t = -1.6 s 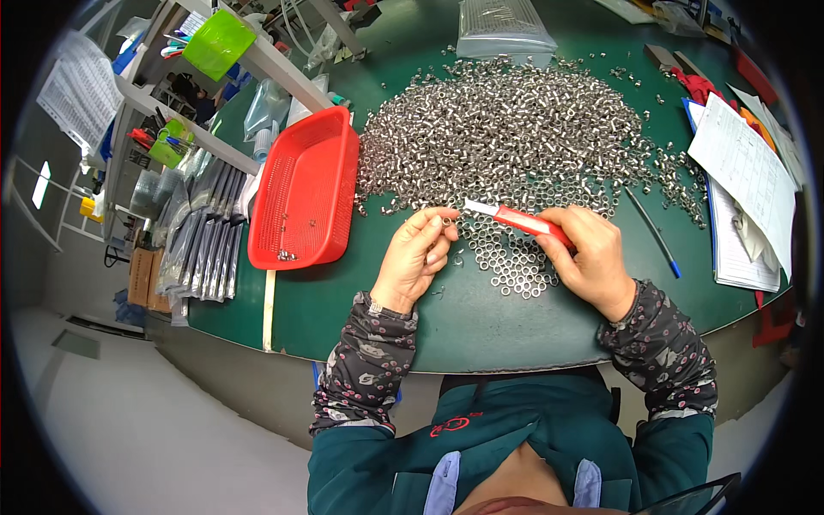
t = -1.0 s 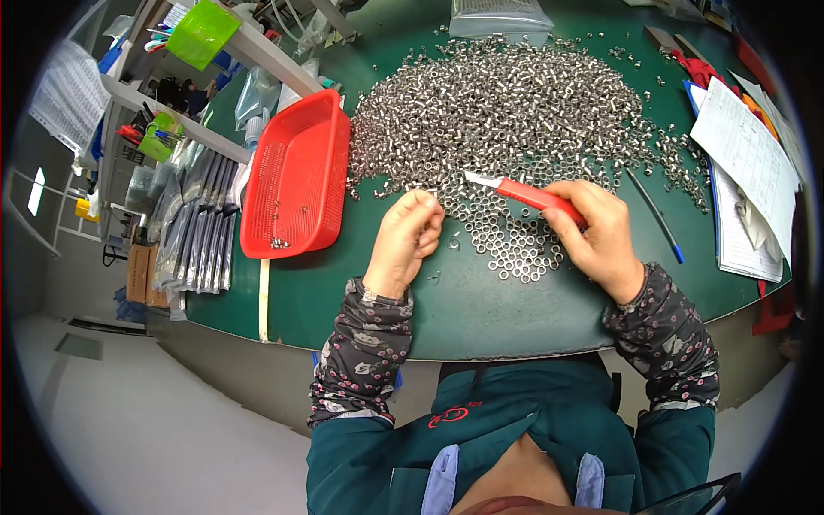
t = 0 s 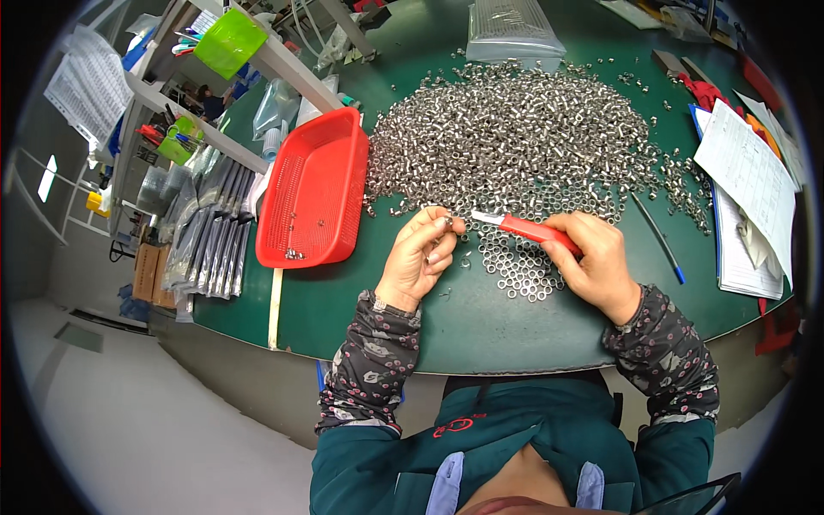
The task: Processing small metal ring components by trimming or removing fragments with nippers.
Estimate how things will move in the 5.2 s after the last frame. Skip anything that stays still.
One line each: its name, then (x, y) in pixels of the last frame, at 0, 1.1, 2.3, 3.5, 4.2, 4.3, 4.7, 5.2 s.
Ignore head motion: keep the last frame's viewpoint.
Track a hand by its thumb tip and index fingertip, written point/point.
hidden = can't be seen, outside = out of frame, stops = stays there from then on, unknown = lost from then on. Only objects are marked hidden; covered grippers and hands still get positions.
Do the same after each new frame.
red utility knife: (525, 229) (519, 242) (518, 242) (513, 249) (519, 248) stops
small metal ring: (448, 221) (461, 229) (460, 230) (456, 251) (467, 257) (464, 252) (460, 226) (463, 233)
left hand: (438, 221)/(444, 219) (447, 225)/(458, 220) (450, 221)/(458, 227) (457, 228)/(449, 254) (473, 244)/(457, 266) (469, 239)/(458, 262) (448, 223)/(456, 224) (451, 231)/(458, 228)
right hand: (545, 243)/(549, 228) (534, 255)/(538, 240) (536, 256)/(541, 237) (537, 261)/(540, 241) (550, 251)/(545, 234) (550, 250)/(545, 232) (540, 252)/(546, 236) (536, 254)/(538, 241)

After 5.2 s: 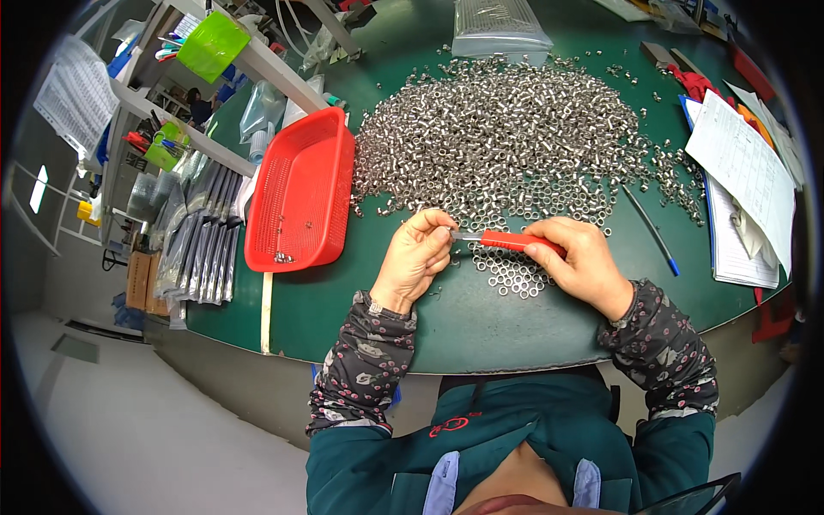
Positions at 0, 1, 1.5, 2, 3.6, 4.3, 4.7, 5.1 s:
red utility knife: (510, 241) (511, 237) (510, 230) (495, 273) (507, 235) (504, 244) stops
small metal ring: (452, 232) (453, 234) (448, 225) (428, 218) (439, 225) stops
left hand: (440, 230)/(447, 226) (442, 228)/(451, 228) (437, 219)/(449, 231) (414, 206)/(432, 226) (428, 208)/(440, 239) stops
right hand: (527, 250)/(528, 238) (532, 249)/(537, 231) (533, 246)/(538, 226) (522, 282)/(525, 265) (524, 252)/(530, 236) (520, 256)/(525, 245) stops

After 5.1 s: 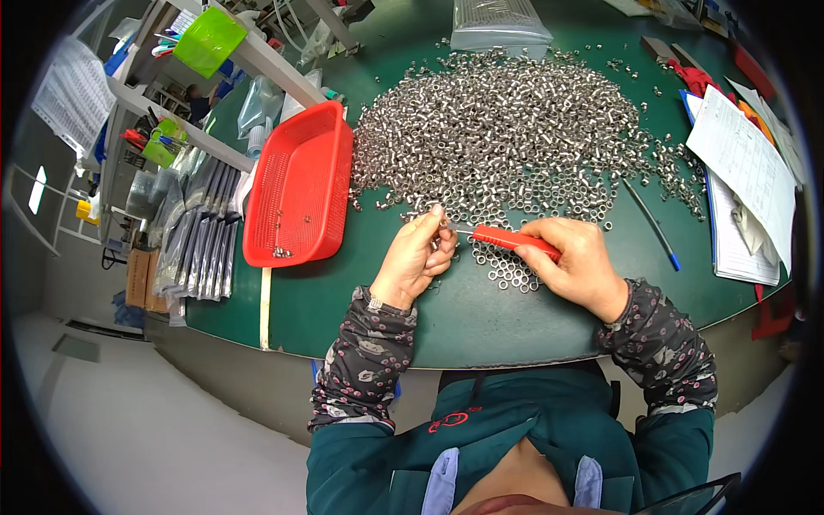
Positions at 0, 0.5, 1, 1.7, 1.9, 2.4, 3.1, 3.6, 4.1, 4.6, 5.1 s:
red utility knife: (502, 238) (513, 224) (512, 226) (508, 234) (508, 235) (515, 222) (518, 219) (528, 206) (524, 210) (525, 214) (523, 218)
small metal ring: hidden hidden hidden hidden hidden hidden hidden hidden hidden (443, 219) (440, 196)
left hand: (433, 205)/(442, 233) (434, 211)/(446, 210) (435, 213)/(449, 204) (438, 214)/(451, 208) (439, 216)/(451, 212) (432, 212)/(449, 210) (387, 195)/(414, 209) (296, 188)/(296, 186) (446, 236)/(447, 224) (448, 225)/(446, 216) (436, 196)/(442, 201)
right hand: (521, 250)/(526, 237) (530, 238)/(535, 226) (529, 239)/(534, 228) (523, 249)/(530, 235) (523, 249)/(530, 236) (530, 235)/(534, 224) (535, 232)/(539, 220) (546, 222)/(549, 208) (543, 226)/(546, 212) (541, 226)/(545, 214) (538, 231)/(542, 219)

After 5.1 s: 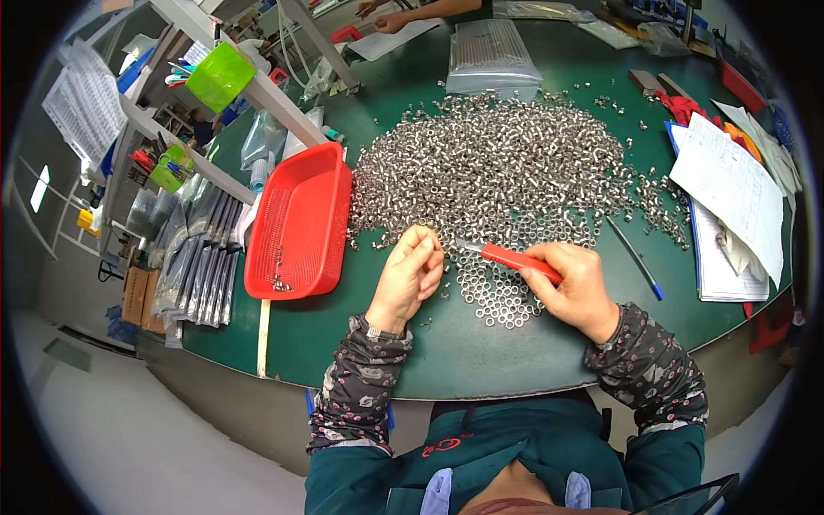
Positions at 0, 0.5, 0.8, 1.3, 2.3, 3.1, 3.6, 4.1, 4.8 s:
red utility knife: (510, 259) (509, 261) (508, 262) (503, 264) (500, 268) (497, 271) (500, 271) (504, 272) (505, 261)
small metal ring: (433, 238) (427, 246) (436, 240) (440, 245) (444, 255) (443, 264) (449, 273) (457, 276) (447, 249)
left hand: (429, 238)/(435, 243) (415, 234)/(429, 243) (427, 239)/(442, 231) (431, 240)/(447, 237) (438, 243)/(442, 258) (442, 249)/(439, 265) (452, 264)/(442, 276) (459, 269)/(448, 283) (438, 247)/(448, 240)
right hand: (524, 271)/(528, 260) (525, 273)/(529, 260) (523, 276)/(528, 263) (519, 278)/(522, 264) (518, 281)/(521, 264) (519, 283)/(522, 265) (525, 281)/(524, 259) (539, 278)/(525, 258) (522, 271)/(526, 257)

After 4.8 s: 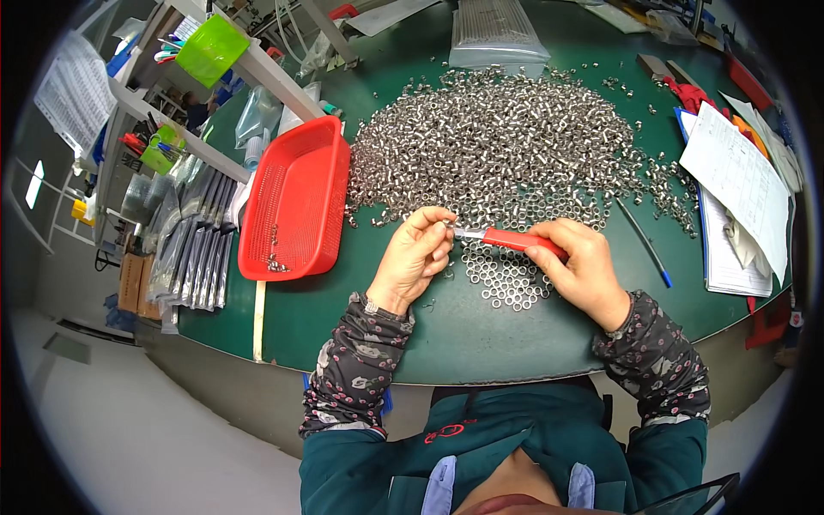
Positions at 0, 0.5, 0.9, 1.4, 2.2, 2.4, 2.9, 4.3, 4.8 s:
red utility knife: (511, 239) (510, 236) (491, 287) (494, 294) (512, 244) (511, 242) (511, 244) (511, 242) (518, 228)
small metal ring: (449, 225) (451, 228) (432, 215) (428, 214) (439, 219) (443, 220) (450, 226) stops
left hand: (440, 224)/(451, 216) (440, 223)/(454, 222) (418, 209)/(440, 221) (414, 207)/(435, 219) (428, 217)/(446, 213) (432, 220)/(450, 212) (439, 225)/(458, 217) stops
right hand: (529, 250)/(532, 236) (530, 251)/(536, 232) (518, 295)/(518, 273) (519, 304)/(521, 286) (525, 262)/(536, 244) (526, 259)/(536, 242) (524, 260)/(535, 246) (526, 259)/(537, 245) (532, 251)/(545, 236)

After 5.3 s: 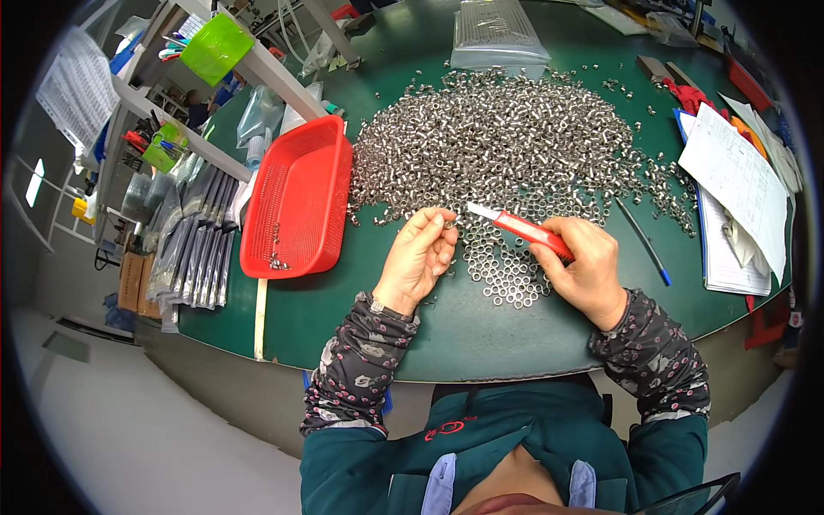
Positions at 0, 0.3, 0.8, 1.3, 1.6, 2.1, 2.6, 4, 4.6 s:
red utility knife: (520, 227) (520, 228) (517, 235) (511, 244) (522, 224) (523, 228) (527, 221) (513, 243) (531, 217)
small metal ring: hidden hidden hidden hidden hidden hidden (450, 244) (458, 226) (457, 227)
left hand: (435, 217)/(449, 215) (437, 216)/(450, 215) (437, 219)/(449, 219) (436, 217)/(451, 223) (437, 215)/(450, 233) (431, 213)/(446, 231) (443, 243)/(443, 235) (454, 234)/(449, 217) (451, 234)/(448, 219)
right hand: (534, 247)/(547, 232) (533, 247)/(546, 232) (531, 253)/(541, 238) (526, 260)/(536, 244) (534, 244)/(545, 228) (534, 246)/(545, 232) (541, 240)/(553, 226) (524, 260)/(535, 246) (541, 238)/(554, 222)

